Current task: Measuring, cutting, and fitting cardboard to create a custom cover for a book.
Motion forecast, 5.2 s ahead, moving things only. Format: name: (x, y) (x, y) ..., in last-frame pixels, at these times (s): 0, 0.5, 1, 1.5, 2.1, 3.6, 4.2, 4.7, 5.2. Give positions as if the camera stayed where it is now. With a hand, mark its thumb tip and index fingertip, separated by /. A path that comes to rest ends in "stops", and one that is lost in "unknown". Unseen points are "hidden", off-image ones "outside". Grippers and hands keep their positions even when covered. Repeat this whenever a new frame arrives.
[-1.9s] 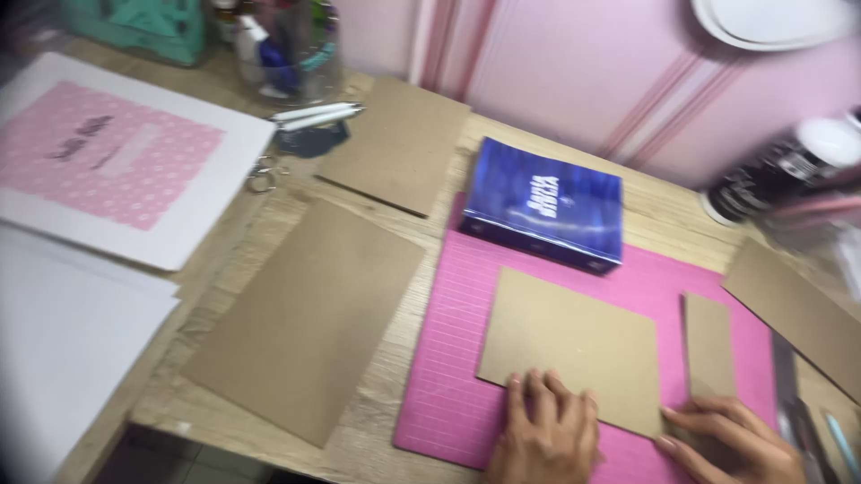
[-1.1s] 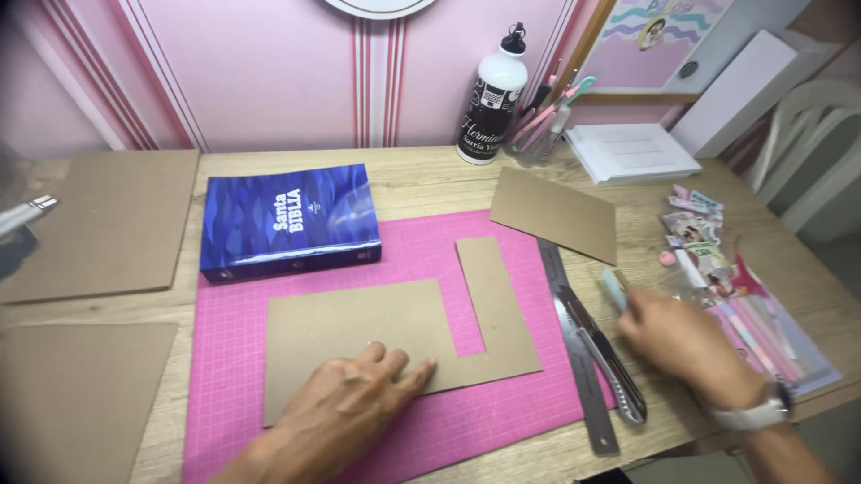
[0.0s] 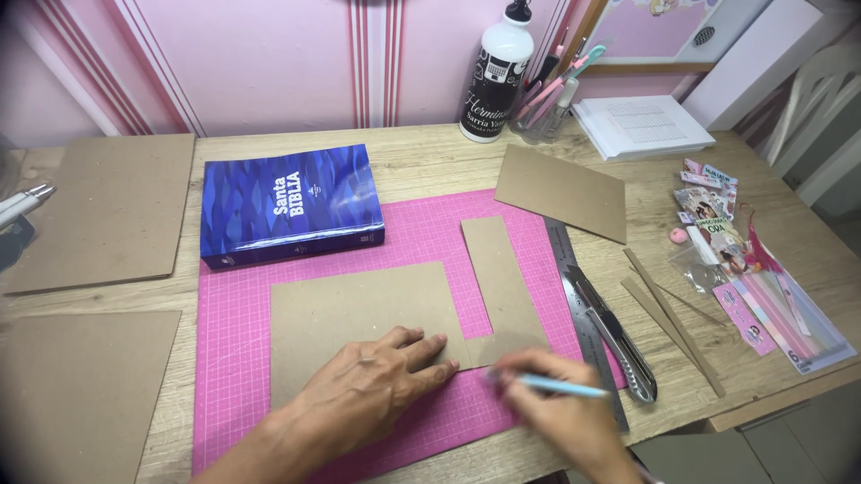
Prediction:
light blue pencil: (549, 384) (646, 290) (648, 306) stops
metal utility knife: (612, 336) (612, 336) (606, 319) (507, 372) (487, 374) (489, 383) (542, 345) (512, 305) (489, 346)
left hand: (415, 381)/(452, 363) (427, 384)/(437, 327) (427, 383)/(448, 343) (432, 380)/(452, 368) (409, 365)/(457, 363) (414, 363)/(453, 362) (417, 368)/(453, 365) (439, 358)/(452, 346) (448, 363)/(462, 343)
right hand: (499, 386)/(491, 374) (649, 303)/(668, 301) (610, 344)/(623, 307) (509, 409)/(518, 346) (486, 426)/(496, 359) (492, 440)/(498, 370) (506, 407)/(561, 321) (513, 346)/(521, 281) (503, 391)/(499, 338)

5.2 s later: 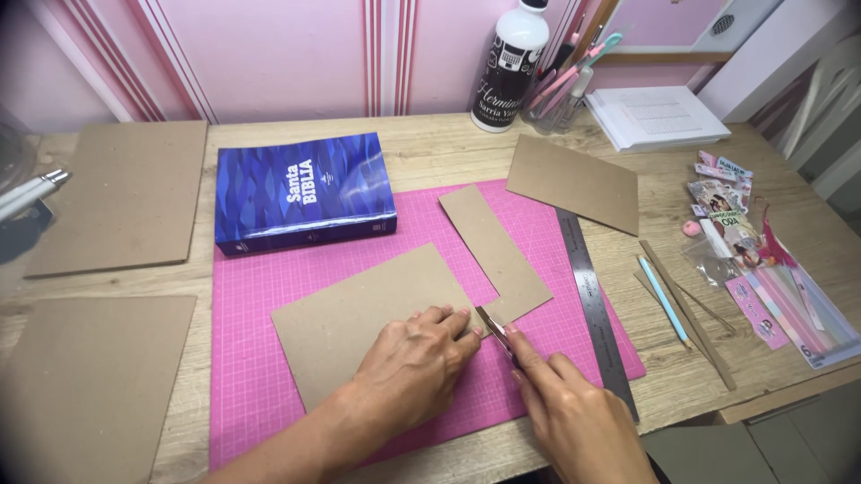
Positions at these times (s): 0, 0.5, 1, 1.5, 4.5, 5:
large brown cardboard panel: (377, 320) (377, 319) (383, 321) (380, 318) (393, 302) (393, 302)
metal utility knife: (500, 337) (520, 369) (501, 331) (571, 351) (551, 353) (551, 353)
right hand: (515, 382)/(511, 329) (547, 426)/(539, 365) (516, 372)/(508, 315) (583, 399)/(583, 335) unknown

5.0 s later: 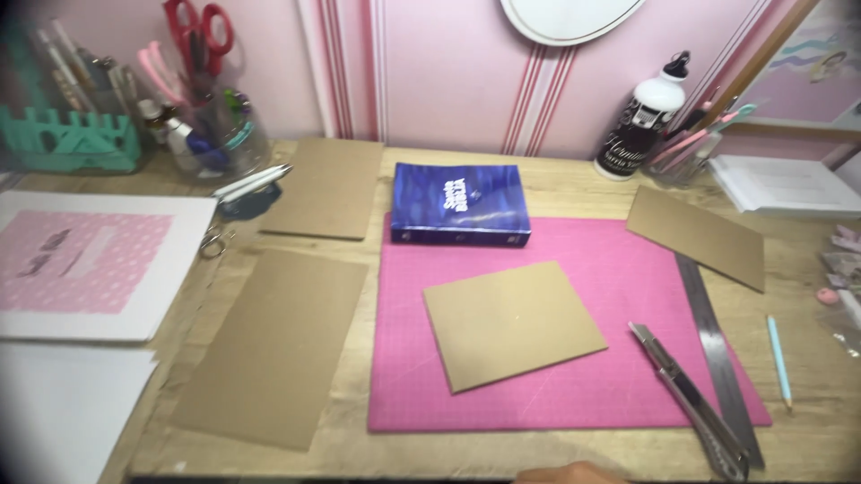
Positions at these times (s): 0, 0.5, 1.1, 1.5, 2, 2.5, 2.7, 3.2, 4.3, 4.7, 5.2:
large brown cardboard panel: (511, 323) (496, 326) (518, 304) (504, 310) (504, 308) (511, 310) (514, 311) (513, 312) (505, 317) (496, 316) (492, 315)
narrow cardboard strip: hidden hidden (523, 370) (524, 409) (510, 351) (512, 352) (513, 354) (513, 355) hidden hidden hidden

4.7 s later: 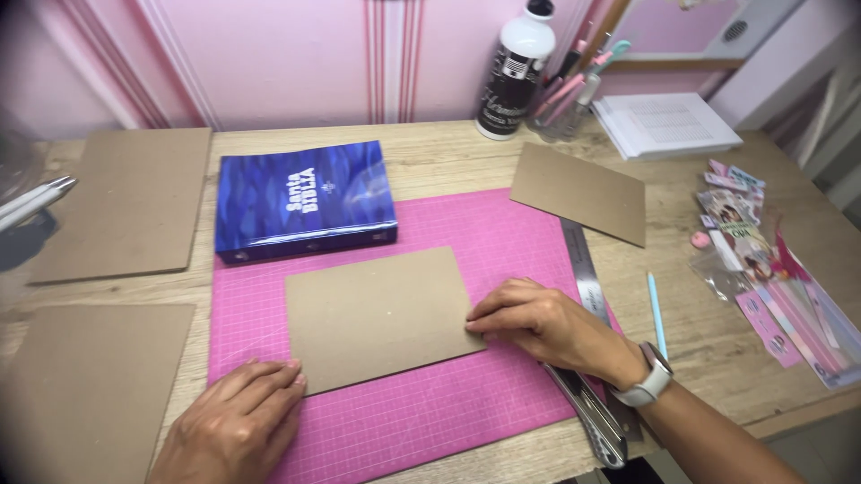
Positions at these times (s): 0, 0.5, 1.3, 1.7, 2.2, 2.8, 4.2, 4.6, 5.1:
left hand: (301, 405)/(304, 381) (300, 408)/(304, 380) (300, 409)/(306, 380) (300, 407)/(303, 380) (281, 387)/(296, 387) (281, 353)/(298, 368) (298, 384)/(305, 366) stops
right hand: (487, 333)/(468, 328) (486, 347)/(469, 331) (487, 335)/(474, 327) (484, 338)/(472, 300) (489, 342)/(469, 337) (477, 346)/(464, 319) stops

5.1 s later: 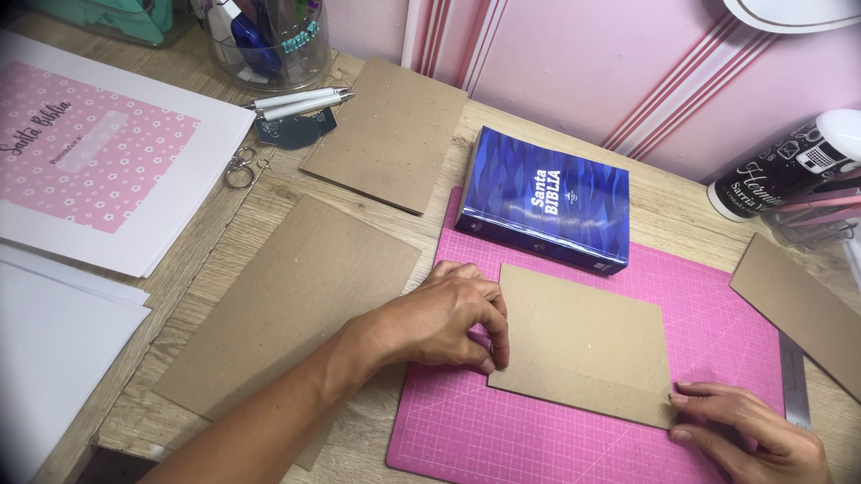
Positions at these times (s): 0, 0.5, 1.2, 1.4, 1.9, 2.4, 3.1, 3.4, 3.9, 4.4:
large brown cardboard panel: (581, 343) (571, 349) (520, 341) (510, 336) (520, 339) (540, 342) (545, 343) (540, 344) (565, 345) (564, 326)
left hand: (492, 379)/(501, 369) (513, 395)/(491, 393) (420, 383)/(428, 356) (409, 377)/(406, 352) (412, 390)/(431, 358) (451, 396)/(477, 367) (467, 395)/(473, 365) (464, 386)/(457, 364) (512, 396)/(528, 377) (570, 405)/(589, 321)
right hand: (669, 435)/(674, 406) (704, 436)/(689, 409) (723, 437)/(722, 416) (722, 433)/(724, 414) (727, 436)/(727, 413) (729, 429)/(728, 415) (726, 430)/(728, 412) (724, 443)/(732, 396) (720, 451)/(729, 394) outside

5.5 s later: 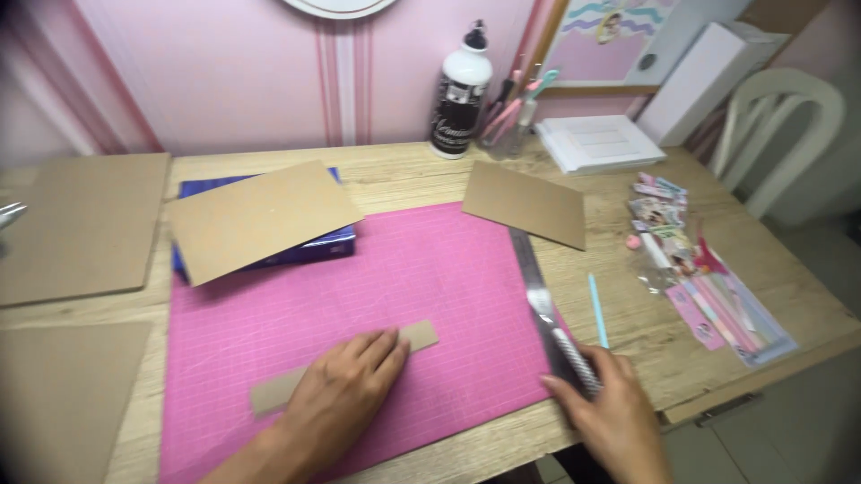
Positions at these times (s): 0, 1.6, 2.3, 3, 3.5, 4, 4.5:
metal utility knife: (572, 352) hidden hidden hidden (468, 325) (443, 339) (466, 342)
steel ruler: (545, 320) (433, 357) (435, 357) (437, 356) (442, 374) (445, 388) (446, 395)
narrow cardboard strip: (344, 368) (333, 351) (336, 348) (338, 347) (332, 357) (327, 362) (328, 363)
left hand: (380, 374)/(404, 344) (430, 364)/(412, 309) (433, 362)/(414, 305) (435, 361)/(416, 305) (436, 350)/(414, 335) (438, 358)/(410, 344) (436, 362)/(404, 348)

